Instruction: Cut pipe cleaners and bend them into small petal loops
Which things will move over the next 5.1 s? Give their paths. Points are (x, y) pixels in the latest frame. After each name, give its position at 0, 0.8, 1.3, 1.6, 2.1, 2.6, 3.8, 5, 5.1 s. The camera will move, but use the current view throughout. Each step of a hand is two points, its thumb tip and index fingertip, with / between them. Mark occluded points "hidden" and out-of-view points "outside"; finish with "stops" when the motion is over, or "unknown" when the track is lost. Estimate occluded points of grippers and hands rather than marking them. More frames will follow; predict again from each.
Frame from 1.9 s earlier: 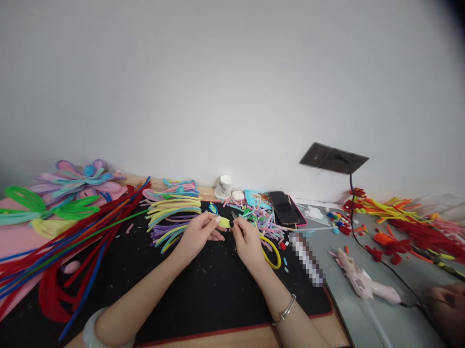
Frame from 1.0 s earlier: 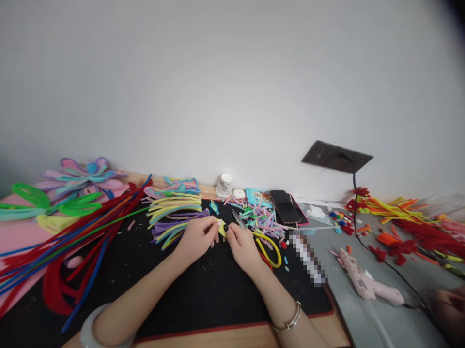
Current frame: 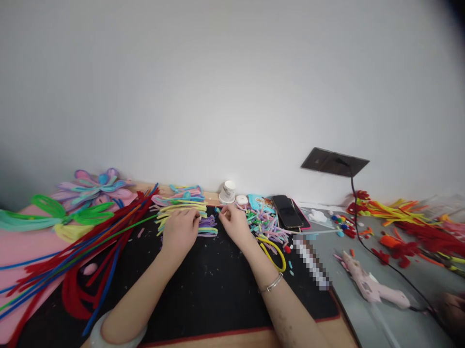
light blue pipe cleaners: hidden (215, 215) (221, 234) (228, 237) (233, 242) (229, 252) (228, 259) (226, 237) (226, 237)
pale yellow pipe cleaner: hidden hidden hidden (225, 226) (226, 252) (224, 262) stops
left hand: (198, 217)/(199, 217) (210, 218)/(211, 219) (224, 225)/(222, 242) (222, 227)/(222, 239) (224, 229)/(225, 234) (235, 246)/(229, 256) (236, 255)/(225, 264) (227, 236)/(222, 240) (228, 238)/(222, 241)
right hand: (220, 216)/(220, 216) (222, 215)/(223, 213) (225, 222)/(225, 223) (236, 224)/(239, 231) (237, 231)/(240, 233) (230, 237)/(232, 238) (229, 238)/(232, 238) (235, 229)/(235, 232) (235, 229)/(235, 230)

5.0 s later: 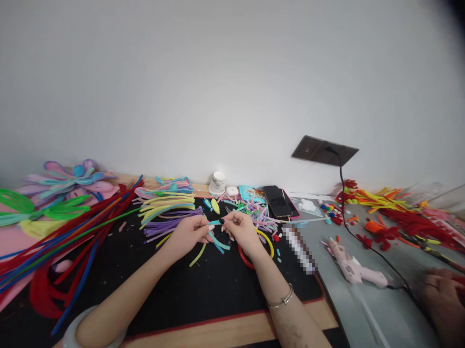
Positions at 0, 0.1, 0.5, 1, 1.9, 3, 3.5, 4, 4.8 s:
left hand: (215, 227)/(210, 231) (215, 229)/(210, 232) (208, 223)/(204, 227) (207, 224)/(207, 232) (210, 223)/(205, 226) (212, 219)/(209, 226) (210, 217)/(203, 229) (215, 221)/(225, 215) (215, 222)/(223, 220)
right hand: (222, 220)/(223, 223) (222, 220)/(223, 221) (219, 227)/(216, 226) (225, 251)/(211, 228) (220, 221)/(224, 234) (218, 225)/(223, 234) (216, 226)/(222, 236) (217, 226)/(222, 232) (215, 224)/(216, 232)

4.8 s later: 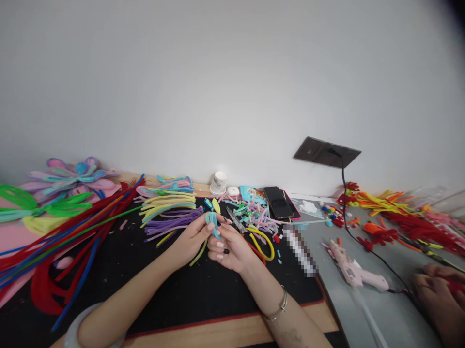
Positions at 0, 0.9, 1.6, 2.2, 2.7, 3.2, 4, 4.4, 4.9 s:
light blue pipe cleaners: (212, 221) (197, 213) (201, 213) (208, 215) (212, 219) (212, 222) (213, 229) (212, 231) (209, 222)
pale yellow pipe cleaner: (202, 251) (210, 225) (211, 215) (213, 218) (204, 214) (205, 218) (205, 223) (207, 221) (217, 225)
left hand: (216, 221)/(224, 220) (196, 202)/(202, 216) (201, 207)/(203, 212) (205, 212)/(212, 204) (212, 217)/(219, 215) (217, 223)/(224, 218) (218, 230)/(226, 219) (218, 232)/(223, 216) (214, 223)/(220, 211)
right hand: (216, 224)/(217, 232) (215, 238)/(212, 233) (221, 223)/(214, 219) (218, 225)/(213, 225) (218, 224)/(218, 218) (219, 222)/(214, 221) (216, 225)/(218, 221) (215, 226)/(218, 226) (220, 223)/(218, 220)

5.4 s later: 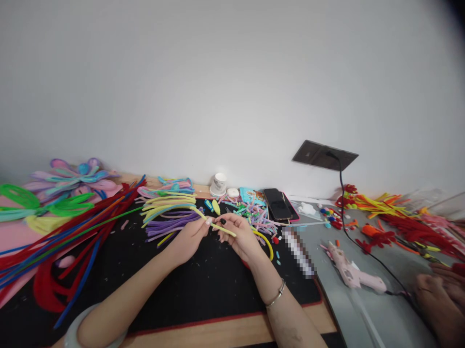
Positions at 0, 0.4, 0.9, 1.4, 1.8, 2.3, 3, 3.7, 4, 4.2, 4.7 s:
pale yellow pipe cleaner: (217, 226) (210, 234) (212, 224) (220, 225) (224, 227) (223, 225) (220, 222) (220, 222) (223, 220) (224, 222) (217, 223)
left hand: (212, 220)/(213, 232) (210, 218)/(208, 233) (212, 221)/(209, 237) (219, 235)/(215, 249) (219, 231)/(212, 246) (219, 227)/(212, 242) (218, 224)/(208, 237) (217, 229)/(214, 243) (219, 228)/(216, 242) (220, 229)/(216, 241) (213, 222)/(205, 234)
right hand: (220, 224)/(218, 221) (219, 232)/(215, 221) (220, 221)/(221, 224) (217, 232)/(213, 226) (221, 223)/(226, 227) (227, 217)/(229, 222) (221, 227)/(219, 227) (221, 227)/(221, 228) (222, 226)/(224, 226) (222, 226)/(226, 226) (226, 218)/(220, 223)

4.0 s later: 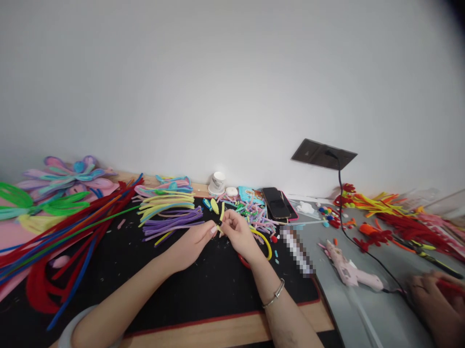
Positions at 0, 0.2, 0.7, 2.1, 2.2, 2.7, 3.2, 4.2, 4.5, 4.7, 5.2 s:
light blue pipe cleaners: hidden hidden hidden hidden hidden hidden hidden (208, 222) (211, 223) (211, 224) (216, 232)
pale yellow pipe cleaner: (222, 219) (222, 221) (216, 222) (222, 220) (224, 219) (221, 221) (218, 215) (200, 207) (199, 210) (198, 211) (203, 216)
left hand: (217, 227)/(214, 241) (218, 228)/(214, 240) (211, 221)/(203, 233) (216, 227)/(208, 238) (216, 227)/(209, 240) (216, 227)/(208, 240) (211, 219)/(208, 233) (209, 215)/(209, 217) (210, 217)/(209, 217) (210, 217)/(210, 222) (214, 225)/(209, 230)
right hand: (220, 225)/(223, 225) (220, 225)/(224, 225) (224, 217)/(219, 222) (218, 226)/(217, 234) (218, 225)/(219, 234) (221, 218)/(224, 222) (232, 211)/(230, 204) (213, 227)/(211, 228) (217, 224)/(216, 226) (217, 225)/(217, 226) (222, 220)/(222, 225)

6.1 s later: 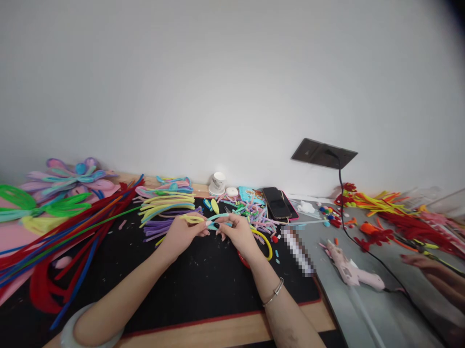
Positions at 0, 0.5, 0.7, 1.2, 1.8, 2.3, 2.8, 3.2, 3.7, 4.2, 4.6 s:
light blue pipe cleaners: (215, 223) (217, 223) (216, 223) (217, 226) (215, 227) (218, 238) (216, 230) (215, 233) (219, 233) (217, 242) (218, 224)
pale yellow pipe cleaner: (194, 220) (193, 220) (196, 221) (194, 221) (197, 218) (202, 223) (197, 222) (198, 222) (209, 223) (217, 239) (214, 234)
left hand: (213, 222)/(210, 224) (212, 222)/(210, 228) (213, 224)/(210, 232) (213, 223)/(210, 227) (213, 221)/(213, 220) (214, 231)/(215, 235) (212, 223)/(212, 224) (211, 225)/(213, 225) (210, 225)/(222, 214) (214, 225)/(216, 226) (212, 222)/(211, 217)
right hand: (219, 225)/(216, 223) (224, 221)/(222, 218) (223, 222)/(222, 215) (221, 220)/(223, 222) (218, 223)/(220, 225) (214, 229)/(211, 222) (217, 228)/(219, 236) (219, 227)/(218, 234) (223, 222)/(221, 229) (221, 225)/(220, 230) (217, 231)/(215, 223)

